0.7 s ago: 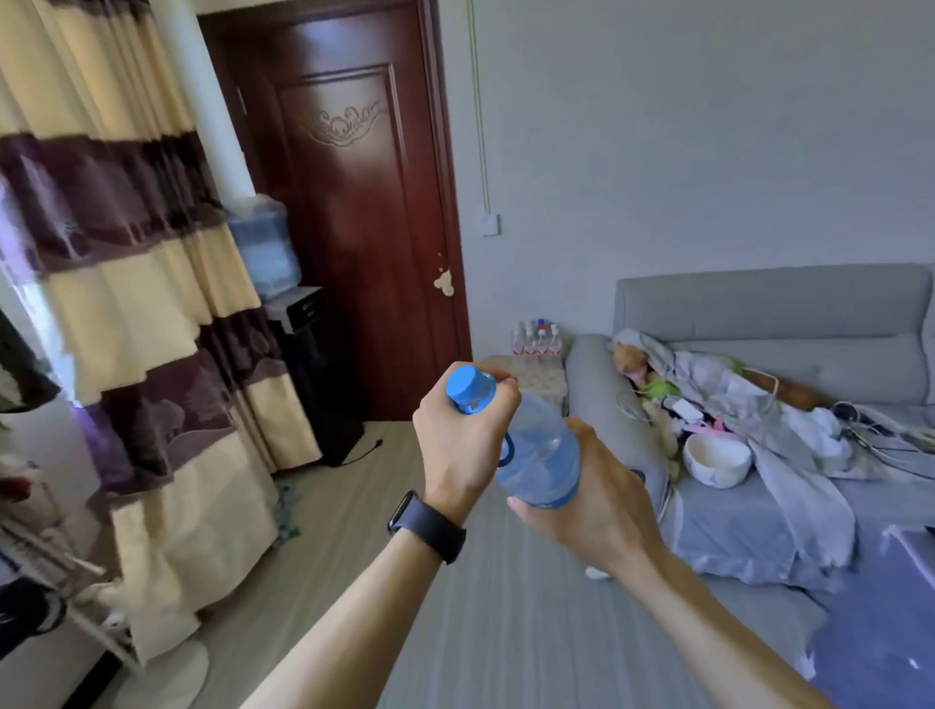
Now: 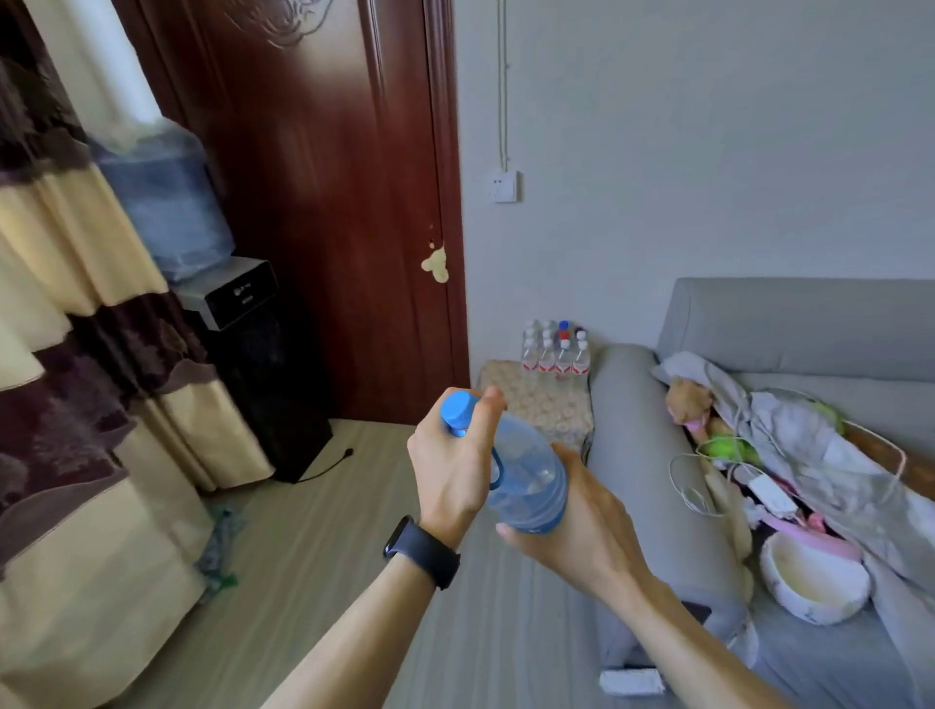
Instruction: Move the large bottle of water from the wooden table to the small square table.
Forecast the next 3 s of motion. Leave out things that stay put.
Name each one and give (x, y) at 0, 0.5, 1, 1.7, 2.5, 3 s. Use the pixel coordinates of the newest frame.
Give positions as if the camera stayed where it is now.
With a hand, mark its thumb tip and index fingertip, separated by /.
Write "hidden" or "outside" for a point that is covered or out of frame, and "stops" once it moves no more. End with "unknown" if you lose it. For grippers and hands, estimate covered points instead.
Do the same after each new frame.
large clear water bottle with blue cap: (511, 468) (523, 339) (509, 321) (507, 318) stops
left hand: (492, 388)/(486, 419) (514, 301)/(513, 318) (504, 296)/(502, 306) (516, 303)/(512, 306) (514, 318)/(510, 309) (518, 317)/(510, 306)
right hand: (501, 521)/(517, 466) (523, 365)/(530, 348) (501, 346)/(507, 329) (496, 329)/(508, 322) (526, 328)/(538, 325) (526, 329)/(537, 328)

